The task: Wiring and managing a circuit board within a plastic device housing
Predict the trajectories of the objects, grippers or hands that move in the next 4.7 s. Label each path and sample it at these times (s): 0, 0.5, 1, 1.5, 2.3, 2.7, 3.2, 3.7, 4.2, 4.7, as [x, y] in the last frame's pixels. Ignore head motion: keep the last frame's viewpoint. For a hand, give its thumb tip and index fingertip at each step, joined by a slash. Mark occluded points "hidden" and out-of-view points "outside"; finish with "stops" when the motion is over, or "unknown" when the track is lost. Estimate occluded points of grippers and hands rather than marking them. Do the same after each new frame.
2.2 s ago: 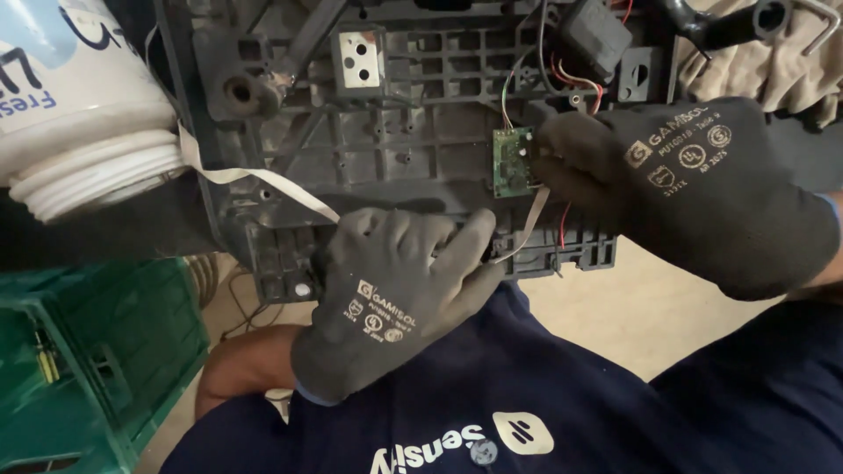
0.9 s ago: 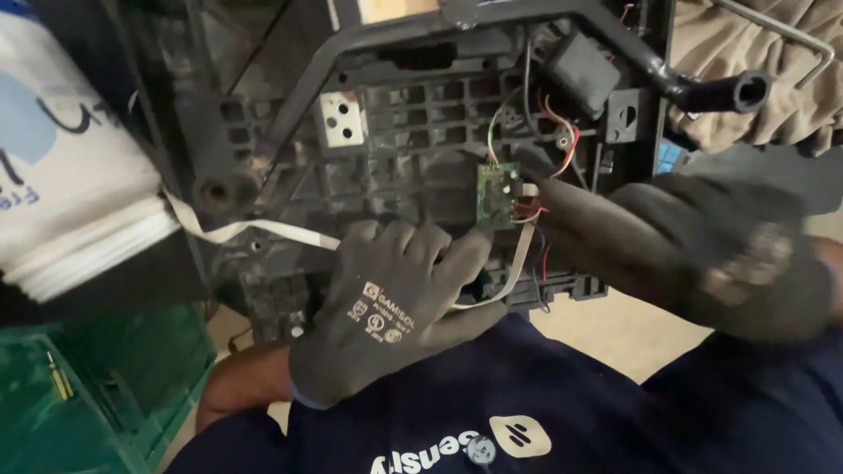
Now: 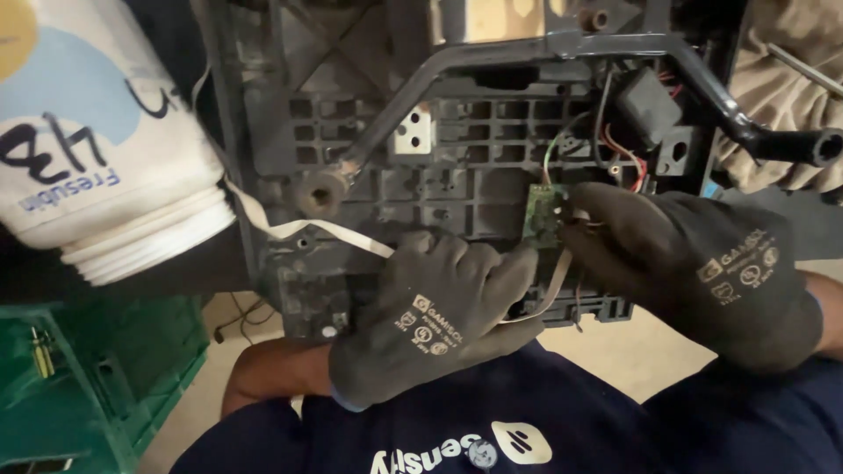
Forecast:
green circuit board with wires: [544, 216] [530, 222] [487, 210] [487, 203] [451, 218] [462, 220] [469, 224] [468, 220] [470, 215] [442, 199]
white ribbon cable: [369, 245] [350, 269] [347, 278] [271, 248] stops
left hand: [547, 318]/[514, 254] [493, 367]/[482, 293] [487, 366]/[471, 317] [458, 326]/[432, 316] [432, 238]/[412, 225] [452, 250]/[426, 220] [461, 244]/[447, 219] [456, 244]/[443, 207] [457, 236]/[442, 202] [423, 228]/[413, 186]
right hand: [570, 227]/[587, 194] [561, 246]/[561, 201] [676, 200]/[613, 198] [568, 220]/[587, 196] [532, 260]/[543, 204] [552, 258]/[510, 206] [559, 292]/[562, 236] [512, 349]/[490, 319] [549, 302]/[540, 274] [527, 307]/[519, 269]

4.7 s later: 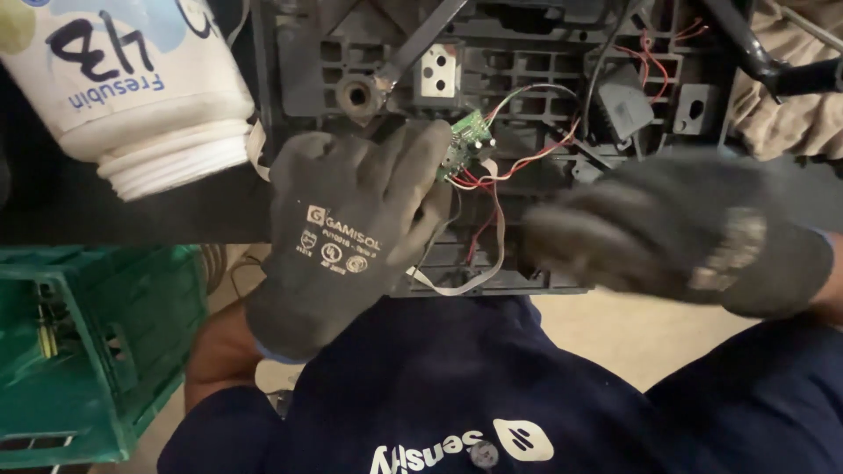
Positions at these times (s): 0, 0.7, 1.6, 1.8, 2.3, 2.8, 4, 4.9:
green circuit board with wires: [464, 144] [453, 160] [481, 189] [474, 191] [447, 176] [423, 178] [453, 177] [452, 187]
white ribbon cable: [448, 291] [448, 291] [317, 179] [335, 189] [354, 206] [365, 215] [357, 216] [371, 242]
left hand: [443, 175]/[436, 128] [428, 160]/[410, 134] [450, 228]/[467, 215] [476, 240]/[469, 228] [495, 245]/[488, 216] [509, 255]/[503, 224] [454, 255]/[474, 246] [334, 262]/[360, 234]
right hand: [545, 254]/[538, 213] [481, 188]/[485, 156] [498, 214]/[503, 189] [501, 169]/[495, 174] [455, 161]/[462, 158] [429, 153]/[425, 156] [483, 121]/[545, 161] [458, 159]/[503, 181]

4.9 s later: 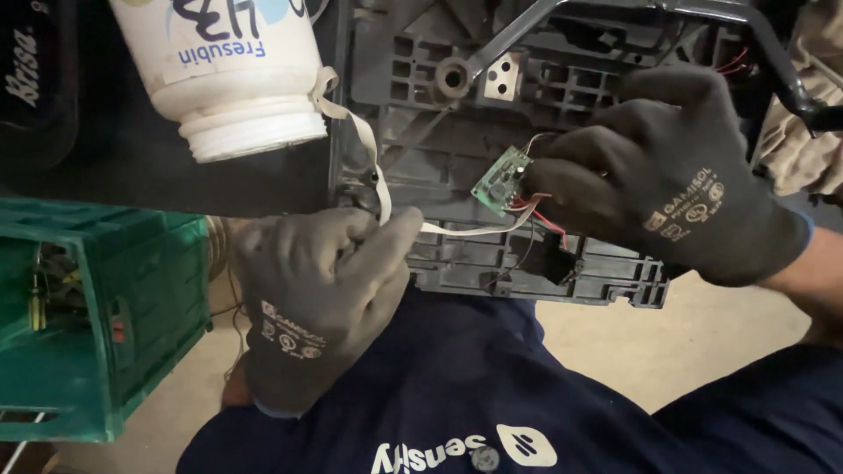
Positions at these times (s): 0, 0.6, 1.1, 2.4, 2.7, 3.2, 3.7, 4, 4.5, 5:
green circuit board with wires: [504, 182] [480, 172] [487, 166] [475, 176] [477, 166] [485, 160] [483, 158] [491, 150] stops
white ribbon cable: [421, 226] [452, 240] [370, 128] [371, 137] [463, 214] [459, 219] [462, 223] [468, 221] [466, 227] [463, 229]
left hand: [382, 243]/[414, 217] [466, 226]/[430, 190] [479, 196]/[447, 170] [489, 197]/[450, 169] [438, 180]/[446, 162] [440, 173]/[442, 156] [440, 175]/[443, 169] [449, 163]/[445, 171] [452, 171]/[452, 182] [452, 181]/[463, 178]
right hand: [514, 155]/[554, 180] [530, 161]/[558, 213] [524, 190]/[548, 159] [523, 188]/[502, 156] [532, 158]/[498, 155] [536, 175]/[509, 172] [683, 224]/[668, 201] [661, 182]/[702, 141] [621, 177]/[681, 132] [728, 168]/[730, 121]

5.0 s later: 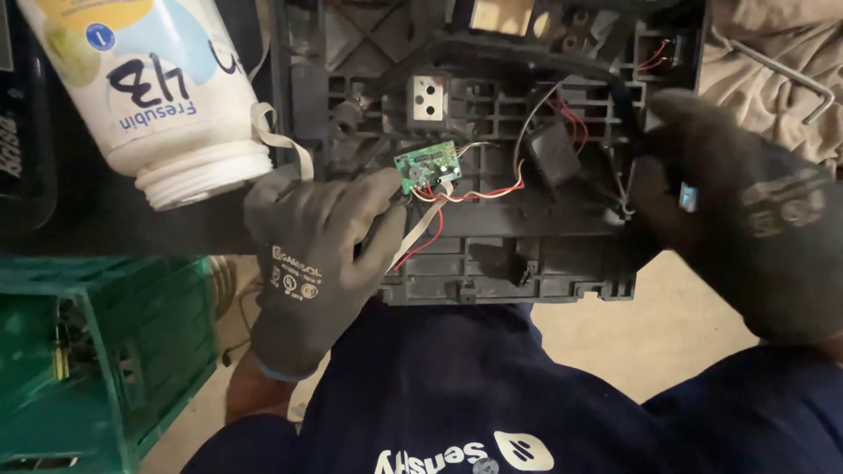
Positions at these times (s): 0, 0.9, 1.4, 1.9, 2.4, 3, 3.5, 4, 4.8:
green circuit board with wires: [428, 167] [434, 165] [429, 175] [512, 178] [512, 178] [512, 178] [507, 183] [484, 184] [498, 182]
white ribbon cable: [408, 241] [413, 242] [420, 237] [371, 222] [426, 270] [414, 262] [464, 270] [473, 269] [438, 262]
small black box with red wires: [553, 153] [553, 153] [568, 150] [591, 106] [617, 56] [607, 57] stops
left hand: [392, 198]/[402, 194] [400, 198]/[404, 193] [402, 212]/[406, 221] [463, 242]/[462, 254] [380, 240]/[403, 252] [383, 234]/[395, 253] [440, 243]/[428, 264] [451, 237]/[436, 251] [414, 235]/[406, 237]
right hand: [655, 157]/[650, 112] [687, 192]/[725, 176] [554, 173]/[564, 94] [608, 80]/[607, 58] [622, 64]/[621, 18] [609, 187]/[606, 178] [535, 180]/[558, 208] [527, 192]/[541, 199] [545, 196]/[563, 208]

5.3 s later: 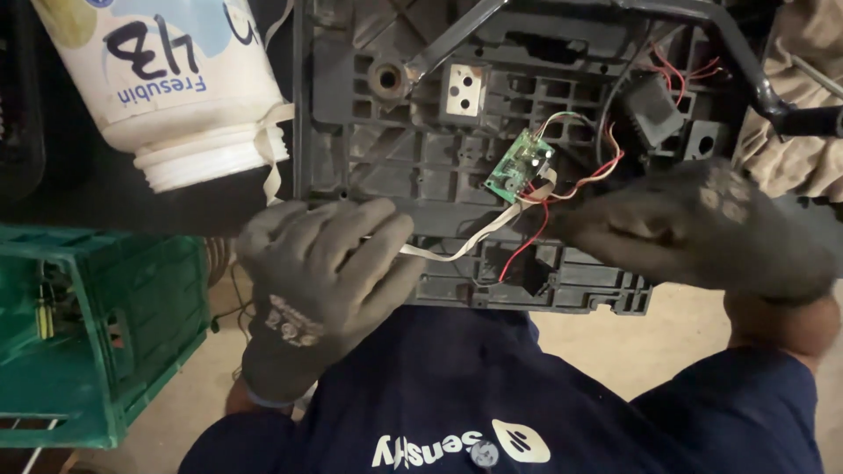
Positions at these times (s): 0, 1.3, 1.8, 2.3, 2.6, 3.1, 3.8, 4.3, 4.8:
green circuit board with wires: [519, 166] [528, 173] [518, 164] [490, 168] [498, 171] [509, 170] [532, 144] stops
white ribbon cable: [419, 252] [384, 264] [394, 257] [444, 249] [327, 168] [481, 227] [486, 222] [511, 216] [484, 203]
small black box with red wires: [651, 112] [651, 112] [651, 112] [651, 112] [651, 112] [651, 112] [651, 112] [658, 118] [673, 111]
left hand: [422, 231]/[402, 227] [328, 243]/[369, 243] [337, 227]/[374, 238] [482, 255]/[450, 209] [457, 214]/[473, 197] [491, 239]/[486, 238] [477, 248]/[477, 207] [465, 215]/[485, 226] [439, 203]/[464, 220]
right hand: [584, 243]/[589, 246] [565, 203]/[524, 170] [522, 193]/[522, 160] [491, 191]/[500, 154] [498, 202]/[511, 156] [547, 187]/[545, 160] [643, 205]/[673, 147] [649, 144]/[653, 63] [656, 151]/[680, 63]

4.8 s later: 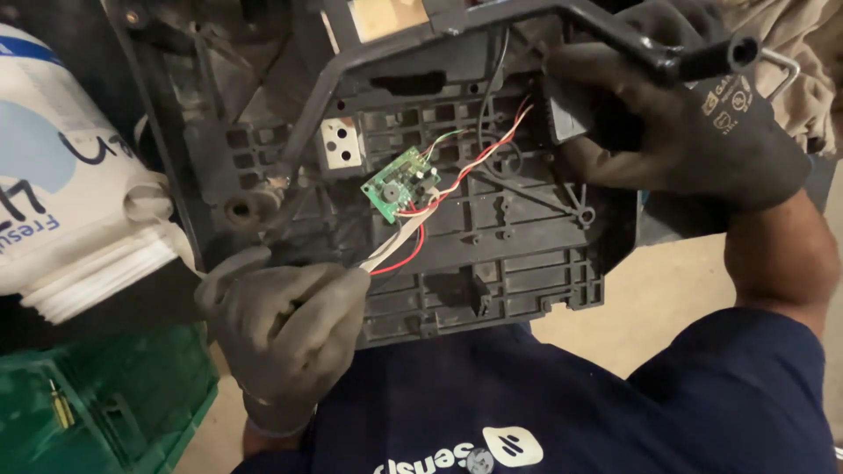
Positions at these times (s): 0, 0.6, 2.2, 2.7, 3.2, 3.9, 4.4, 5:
green circuit board with wires: [400, 183] [400, 183] hidden hidden [466, 194] [453, 226] [450, 228] [459, 179]
white ribbon cable: [378, 258] [379, 261] [394, 349] stops
small black box with red wires: [566, 108] [547, 103] [574, 280] [638, 286] [616, 203] [583, 167] hidden hidden
left hand: [341, 263]/[366, 275] [340, 269]/[368, 280] [407, 220]/[374, 237] [404, 299]/[387, 325] [469, 222]/[418, 180] [403, 220]/[433, 183] [446, 116]/[439, 93] [400, 121]/[438, 117]
right hand: [563, 149]/[559, 60] [551, 139]/[554, 54] [578, 294]/[580, 245] [626, 302]/[667, 247] [602, 222]/[642, 170] [529, 254]/[548, 181] [488, 182]/[496, 173] [496, 135]/[519, 118]

